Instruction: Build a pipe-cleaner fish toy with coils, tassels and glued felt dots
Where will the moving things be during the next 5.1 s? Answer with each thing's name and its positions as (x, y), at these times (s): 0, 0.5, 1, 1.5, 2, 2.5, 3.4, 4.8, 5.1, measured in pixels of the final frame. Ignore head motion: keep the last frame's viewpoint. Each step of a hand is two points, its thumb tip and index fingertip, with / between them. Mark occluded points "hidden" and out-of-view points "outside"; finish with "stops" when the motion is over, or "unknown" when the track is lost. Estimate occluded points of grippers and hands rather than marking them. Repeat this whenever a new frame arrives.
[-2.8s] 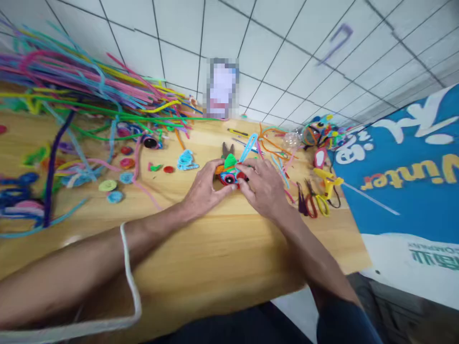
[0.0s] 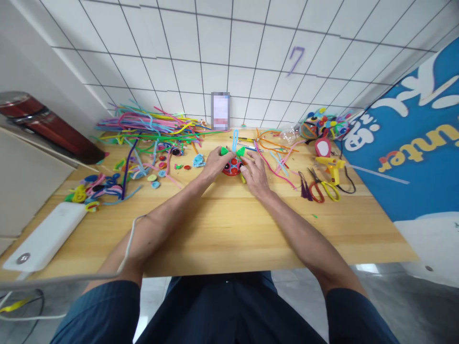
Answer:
left hand: (235, 152)/(230, 156) (229, 145)/(229, 155) (228, 146)/(224, 158) (229, 149)/(226, 159) (229, 148)/(225, 158) (228, 148)/(224, 157) (289, 232)/(282, 230) (282, 217)/(267, 222) (285, 226)/(267, 228)
right hand: (241, 167)/(239, 158) (240, 170)/(248, 153) (247, 164)/(247, 160) (245, 158)/(244, 156) (242, 159)/(241, 159) (242, 158)/(241, 159) (240, 221)/(232, 224) (308, 176)/(306, 178) (306, 176)/(305, 182)

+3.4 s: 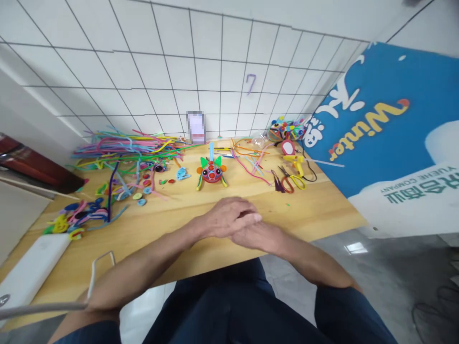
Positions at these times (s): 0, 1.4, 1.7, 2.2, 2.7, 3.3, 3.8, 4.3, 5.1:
dark maroon tassel: (277, 183) (277, 183) (278, 184) (272, 189) (262, 196) (254, 194) (247, 206) (243, 206) (240, 191)
left hand: (259, 217)/(256, 218) (259, 210)/(248, 217) (262, 216)/(248, 221) (271, 184)/(271, 186) (262, 185)/(264, 191) (262, 191)/(260, 198) (258, 189)/(256, 197) (257, 188)/(254, 194) (249, 189)/(246, 194)
right hand: (224, 219)/(218, 224) (279, 173)/(278, 176) (278, 174)/(278, 178) (274, 183)/(275, 186) (262, 194)/(262, 199) (261, 186)/(263, 190) (258, 188)/(257, 188) (257, 186)/(258, 190) (298, 177)/(302, 177)

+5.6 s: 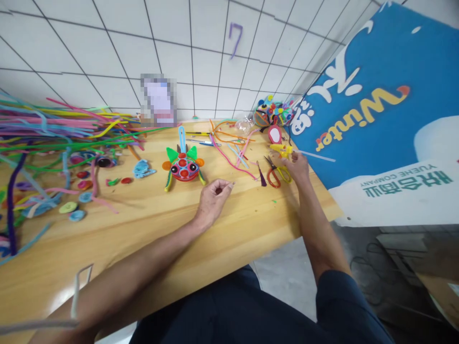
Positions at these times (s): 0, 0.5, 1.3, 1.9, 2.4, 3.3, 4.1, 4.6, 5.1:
dark maroon tassel: (223, 188) (221, 188) (218, 188) (217, 188) (218, 189) (129, 172) (138, 174) (142, 182) (142, 184)
yellow hot glue gun: (284, 151) (280, 150) (259, 173) (259, 174) (273, 169) (296, 161) stops
left hand: (234, 185)/(231, 190) (228, 184)/(227, 189) (226, 183)/(226, 189) (227, 183)/(225, 189) (228, 185)/(226, 191) (139, 164)/(138, 172) (144, 167)/(147, 172) (150, 174)/(152, 179) (149, 176)/(151, 181)
right hand: (281, 157)/(287, 155) (271, 160)/(277, 156) (258, 179)/(259, 173) (258, 179)/(261, 177) unknown

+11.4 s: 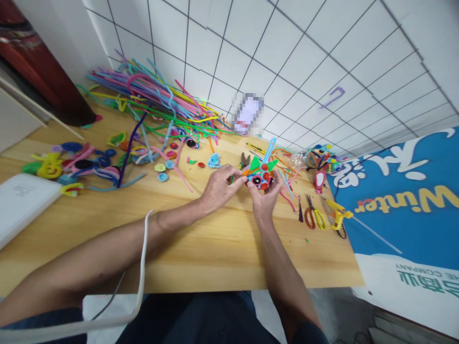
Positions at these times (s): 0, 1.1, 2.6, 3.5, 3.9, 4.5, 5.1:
red pipe-cleaner fish toy: (260, 177) (252, 188) (251, 186) (246, 183) (248, 180) (250, 175) (250, 175)
dark maroon tassel: (232, 179) hidden hidden (227, 190) stops
left hand: (244, 177)/(241, 179) (245, 187)/(243, 189) (242, 186)/(243, 188) (228, 163)/(226, 173) (227, 169)/(225, 170) (236, 181)/(235, 177) (276, 215)/(273, 213)
right hand: (249, 182)/(273, 170) (250, 189)/(247, 186) (248, 187)/(248, 178) (253, 186)/(254, 180) unknown

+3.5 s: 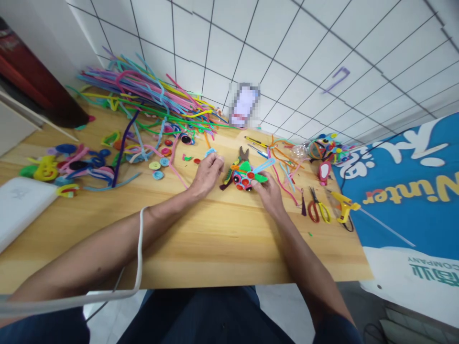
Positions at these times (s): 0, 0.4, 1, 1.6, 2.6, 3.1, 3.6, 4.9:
red pipe-cleaner fish toy: (244, 178) (246, 174) (248, 170) stops
left hand: (224, 158)/(222, 168) (223, 164)/(221, 165) (231, 175)/(230, 172) (272, 210)/(269, 208) (295, 224)/(290, 225) (296, 227)/(291, 228) (293, 226)/(289, 227) (292, 224)/(288, 224)

